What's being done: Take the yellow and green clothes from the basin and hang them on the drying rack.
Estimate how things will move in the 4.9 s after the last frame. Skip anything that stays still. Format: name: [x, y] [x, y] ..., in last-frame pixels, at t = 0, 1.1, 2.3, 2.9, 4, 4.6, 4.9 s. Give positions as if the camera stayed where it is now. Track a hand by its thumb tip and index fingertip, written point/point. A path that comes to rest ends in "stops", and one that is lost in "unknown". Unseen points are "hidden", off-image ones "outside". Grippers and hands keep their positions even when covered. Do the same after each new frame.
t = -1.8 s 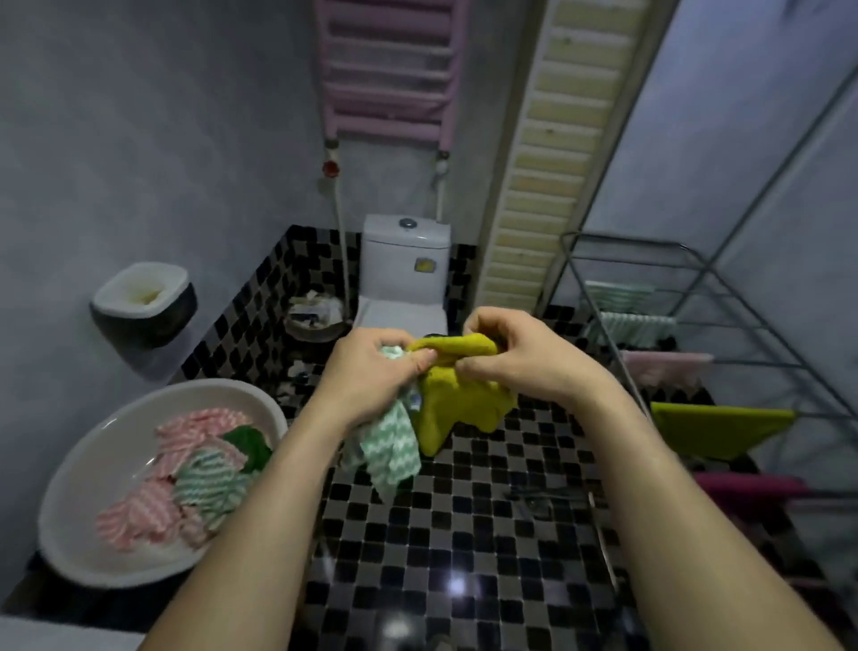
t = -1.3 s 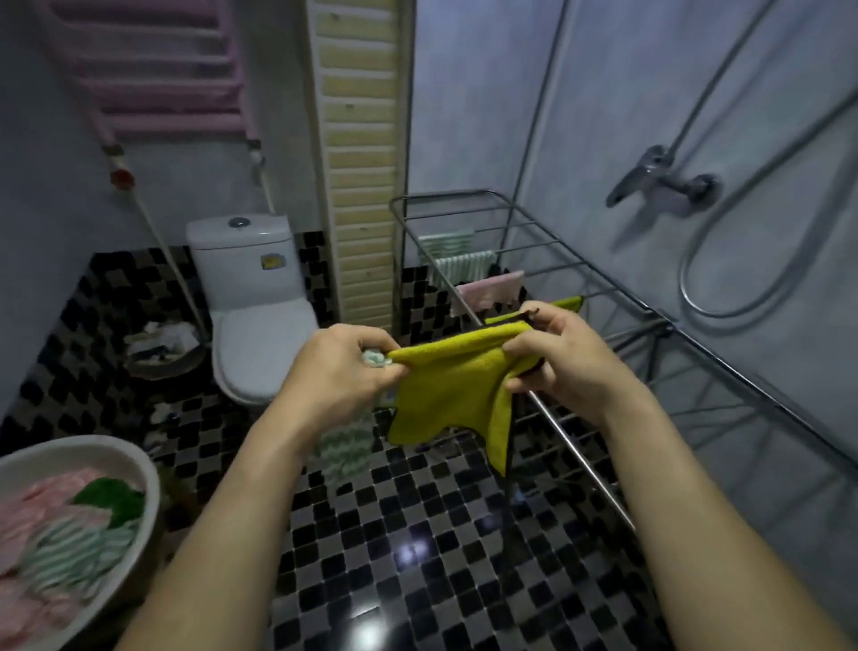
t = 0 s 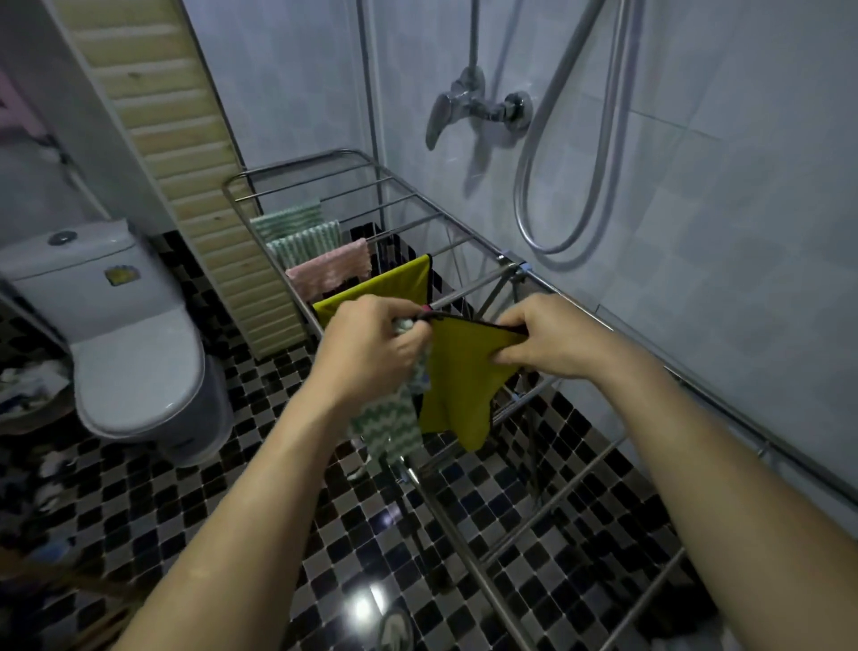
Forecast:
yellow cloth with dark trim: [466, 373] [409, 345] [425, 378] [456, 370] stops
blue zigzag cloth: [421, 376] hidden hidden [378, 376] [468, 475] [464, 456] [482, 460]
green zigzag cloth: [389, 427] [340, 418] [345, 467] [372, 417] [564, 438] [517, 481] [534, 470]
left hand: [419, 316]/[430, 321] [351, 346]/[348, 338] [382, 389]/[374, 395] [353, 364]/[360, 369] [436, 463]/[448, 444] [476, 433]/[465, 403] [469, 444]/[457, 388]
right hand: [490, 357]/[487, 351] [450, 306]/[459, 291] [470, 337]/[468, 342] [386, 394]/[378, 393] [613, 395]/[582, 391] [501, 475]/[501, 434] [537, 456]/[532, 441]

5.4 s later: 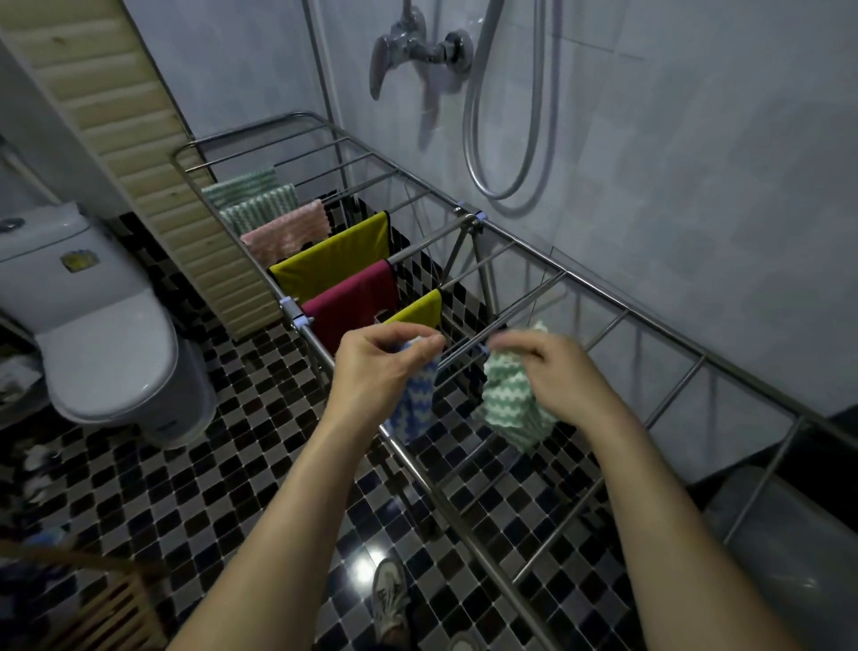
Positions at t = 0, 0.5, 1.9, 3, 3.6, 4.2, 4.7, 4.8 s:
blue zigzag cloth: [414, 392] [438, 396] [457, 377] [422, 372] [430, 366] [430, 370] [448, 363] [448, 363]
green zigzag cloth: [516, 397] [494, 393] [559, 367] [518, 347] [497, 380] [492, 358] [496, 375] [498, 385]
left hand: [443, 335]/[442, 338] [471, 340]/[468, 333] [461, 347]/[461, 338] [381, 373]/[380, 366] [389, 386]/[393, 383] [396, 394]/[398, 388] [437, 372]/[433, 353] [483, 378]/[473, 341]
right hand: [517, 351]/[478, 334] [464, 376]/[458, 357] [531, 332]/[527, 330] [512, 323]/[498, 318] [472, 342]/[476, 341] [472, 327]/[480, 335] [493, 334]/[492, 340] [487, 345]/[484, 350]

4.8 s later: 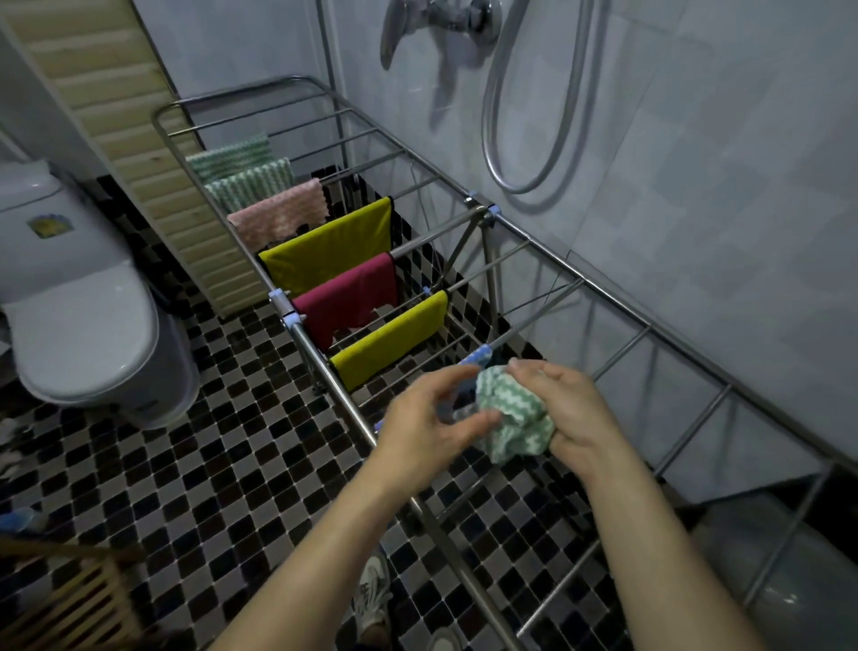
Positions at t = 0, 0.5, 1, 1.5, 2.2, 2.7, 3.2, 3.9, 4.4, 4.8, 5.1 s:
green zigzag cloth: [513, 413] [516, 434] [553, 463] [543, 529] [565, 468] [539, 506] [502, 499] [507, 468] [500, 474] [555, 504] [555, 504]
green zigzag cloth: hidden hidden [456, 452] [462, 487] [473, 548] [419, 579] [389, 548] hidden hidden [444, 523] [452, 532]
left hand: [501, 413]/[492, 367] [486, 408]/[495, 395] [450, 416]/[460, 434] [577, 459]/[572, 424] [531, 424]/[532, 434] [457, 463]/[455, 477] [419, 464]/[416, 451] [445, 480]/[454, 477] [461, 499]/[460, 488] [407, 502]/[415, 434] [422, 535]/[418, 451]
right hand: [505, 369]/[500, 373] [535, 389]/[515, 378] [552, 435]/[559, 339] [547, 486]/[521, 352] [622, 475]/[638, 455] [588, 412]/[592, 405] [553, 400]/[558, 372] [568, 408]/[567, 401] [543, 429]/[538, 414] [529, 460]/[488, 464] [479, 516]/[450, 493]

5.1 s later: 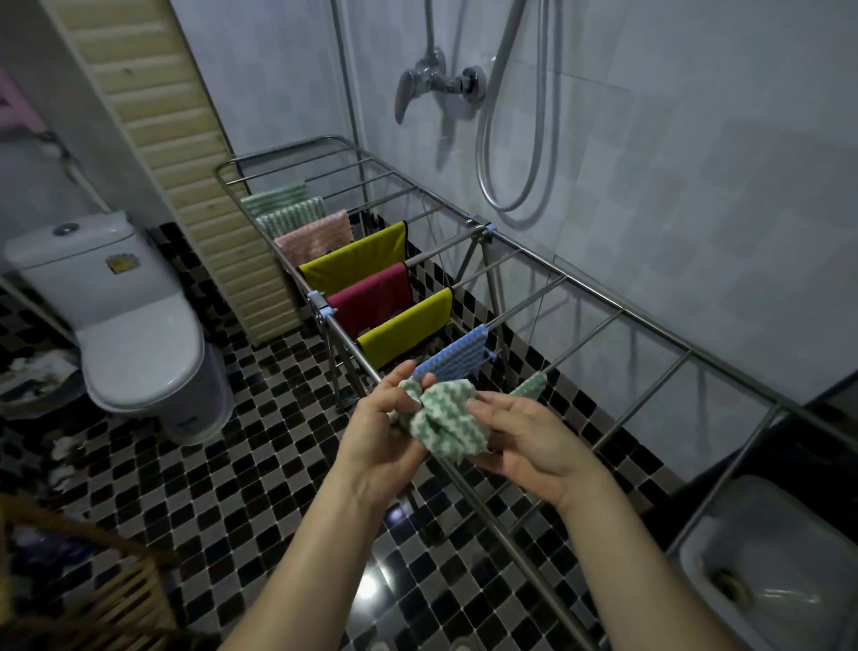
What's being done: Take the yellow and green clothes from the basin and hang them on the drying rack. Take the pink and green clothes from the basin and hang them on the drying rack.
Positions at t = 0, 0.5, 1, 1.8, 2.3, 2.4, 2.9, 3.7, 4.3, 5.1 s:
green zigzag cloth: [448, 419] [419, 477] [421, 488] [605, 494] [566, 509] [577, 503] [575, 503] [564, 495] [538, 511] hidden
left hand: [425, 410]/[422, 362] [387, 452]/[406, 425] [433, 416]/[440, 418] [529, 485]/[537, 482] [486, 471]/[485, 455] [509, 491]/[509, 482] [514, 503]/[517, 496] [532, 511]/[527, 511] [410, 473]/[422, 465] outside
right hand: [467, 404]/[447, 397] [435, 410]/[430, 407] [471, 480]/[479, 459] [622, 423]/[617, 413] [582, 417]/[583, 384] [609, 421]/[608, 408] [605, 437]/[598, 434] [594, 459]/[571, 457] [444, 421]/[433, 412] outside

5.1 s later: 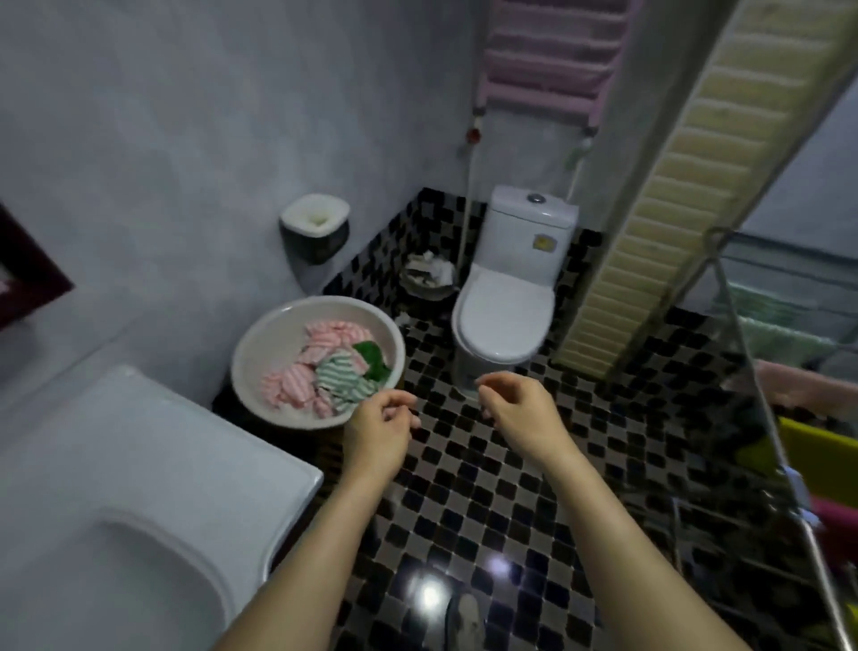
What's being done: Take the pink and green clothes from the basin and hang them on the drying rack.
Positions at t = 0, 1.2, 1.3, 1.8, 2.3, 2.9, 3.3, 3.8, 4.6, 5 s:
pink zigzag cloth: [290, 387] [297, 352] [294, 336] [310, 335] [292, 294] [333, 269] [429, 303] [618, 416] [709, 292] [714, 215]
pink zigzag cloth: hidden hidden hidden hidden hidden hidden hidden [654, 422] [724, 305] [741, 257]
green zigzag cloth: [343, 378] [337, 364] [336, 346] [344, 340] [325, 318] [380, 280] [489, 316] [696, 501] [750, 342] [764, 270]
left hand: [396, 406]/[412, 400] [282, 362]/[285, 351] [277, 347]/[287, 329] [307, 324]/[306, 331] [297, 253]/[301, 275] [364, 270]/[342, 270] [437, 250]/[447, 267] [582, 310]/[573, 354] [741, 265]/[726, 279] [751, 188]/[738, 200]
right hand: [473, 381]/[464, 376] [344, 353]/[343, 356] [348, 331]/[348, 330] [356, 324]/[351, 316] [305, 289]/[298, 289] [374, 262]/[370, 262] [459, 306]/[468, 288] [663, 393]/[655, 427] [692, 290]/[692, 276] [727, 240]/[725, 238]

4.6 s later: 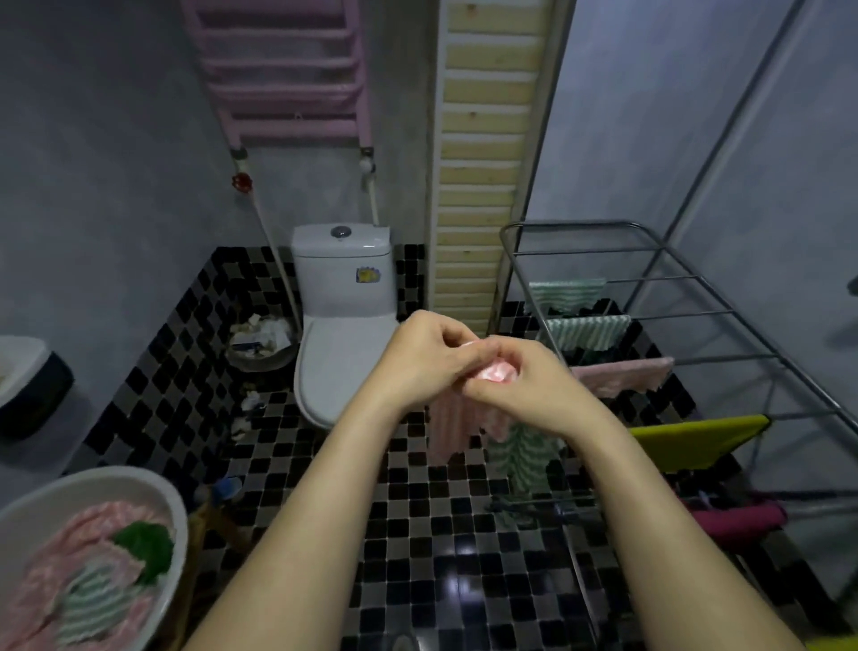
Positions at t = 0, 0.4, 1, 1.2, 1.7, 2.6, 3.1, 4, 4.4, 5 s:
pink zigzag cloth: [456, 419] [451, 286] [544, 185] [561, 185] [564, 218] [551, 239] [548, 244] [542, 229] stops
pink zigzag cloth: [497, 389] [510, 299] [577, 224] [609, 203] [612, 226] [595, 264] [586, 268] [609, 214] [589, 211] [618, 207]
green zigzag cloth: [526, 463] [530, 344] [591, 251] [631, 225] [626, 247] [615, 275] [590, 284] [605, 234] [623, 229] [643, 241]
left hand: [497, 335]/[490, 355] [489, 222]/[480, 241] [553, 152]/[557, 158] [543, 169]/[553, 170] [537, 221]/[547, 217] [526, 247]/[525, 250] [518, 247]/[522, 250] [599, 198]/[597, 191] [580, 199]/[599, 192] [608, 165]/[612, 174]
right hand: [458, 382]/[455, 359] [491, 281]/[488, 280] [565, 202]/[570, 208] [595, 188]/[604, 190] [605, 213]/[607, 214] [576, 249]/[587, 258] [580, 255]/[583, 261] [620, 192]/[608, 201] [644, 189]/[643, 182] [647, 207]/[641, 209]

